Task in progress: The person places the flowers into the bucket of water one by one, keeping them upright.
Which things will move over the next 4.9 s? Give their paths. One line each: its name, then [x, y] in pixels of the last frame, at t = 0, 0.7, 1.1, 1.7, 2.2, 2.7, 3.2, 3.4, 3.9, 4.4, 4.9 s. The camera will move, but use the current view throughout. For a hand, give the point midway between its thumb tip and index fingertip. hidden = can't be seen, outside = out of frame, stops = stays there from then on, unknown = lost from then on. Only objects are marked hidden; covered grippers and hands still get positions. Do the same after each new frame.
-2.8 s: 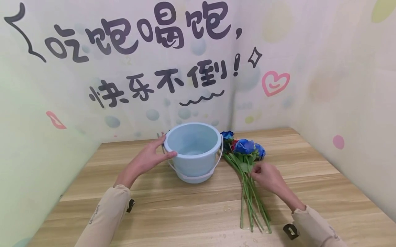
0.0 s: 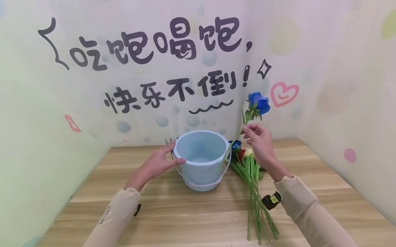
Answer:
blue rose with green stem: [249, 119] [249, 115] [243, 120] [236, 123] [230, 125] [225, 126] [223, 127] [222, 127] [218, 138] [213, 138] [213, 138]
right hand: [243, 128] [240, 122] [236, 127] [229, 132] [225, 133] [222, 135] [219, 136] [219, 136] [216, 140] [229, 137] [250, 146]

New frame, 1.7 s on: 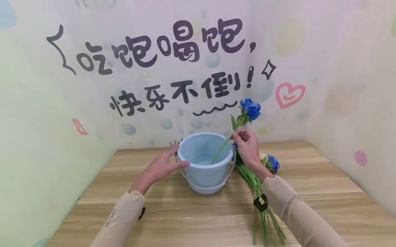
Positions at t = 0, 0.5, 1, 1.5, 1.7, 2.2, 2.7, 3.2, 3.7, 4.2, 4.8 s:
blue rose with green stem: [239, 125] [234, 126] [229, 128] [227, 128] [226, 129] [221, 140] [216, 139] stops
right hand: [233, 134] [229, 135] [225, 137] [223, 138] [223, 138] [220, 141] [233, 139] [254, 147] [261, 160] [267, 173] [265, 185]

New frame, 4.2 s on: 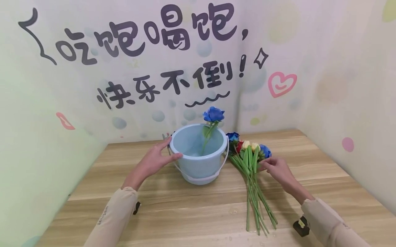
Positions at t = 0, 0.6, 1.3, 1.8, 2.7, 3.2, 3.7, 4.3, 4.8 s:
pale yellow tulip: [254, 168] [254, 168] [254, 168] [255, 165] [260, 154] [267, 139] [261, 135] [249, 129] [237, 124]
right hand: [260, 164] [258, 176] [255, 178] [257, 175] [262, 163] [266, 148] [261, 144] [249, 137] [240, 133]

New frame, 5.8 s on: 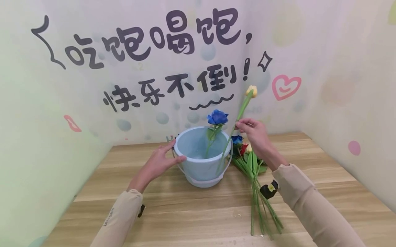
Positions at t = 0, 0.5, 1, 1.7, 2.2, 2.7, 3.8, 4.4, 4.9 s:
pale yellow tulip: [239, 117] [242, 111] [243, 111] [236, 116] [230, 117] [226, 120] [221, 132] stops
right hand: [235, 123] [237, 117] [236, 117] [230, 123] [226, 127] [223, 130] [221, 136] [236, 137] [248, 144]

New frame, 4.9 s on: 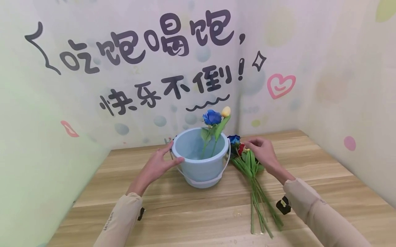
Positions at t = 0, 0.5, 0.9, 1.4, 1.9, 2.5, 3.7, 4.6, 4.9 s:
dark blue rose with brown stem: [234, 146] [234, 146] [234, 146] [234, 146] [234, 146] [234, 146] [235, 148] [244, 145] [247, 139]
right hand: [245, 143] [248, 154] [248, 164] [247, 170] [245, 173] [243, 175] [242, 174] [244, 167] [245, 160]

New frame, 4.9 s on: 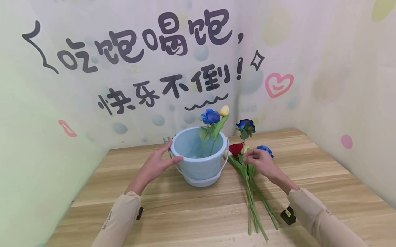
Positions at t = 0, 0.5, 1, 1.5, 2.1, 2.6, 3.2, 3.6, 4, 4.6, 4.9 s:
dark blue rose with brown stem: [245, 138] [248, 130] [248, 120] [246, 113] [245, 105] [249, 100] [254, 97] [252, 98] [242, 104] [233, 105] [229, 106]
right hand: [244, 159] [246, 149] [245, 140] [242, 133] [239, 124] [236, 117] [237, 112] [235, 114] [228, 122] [221, 127] [219, 129]

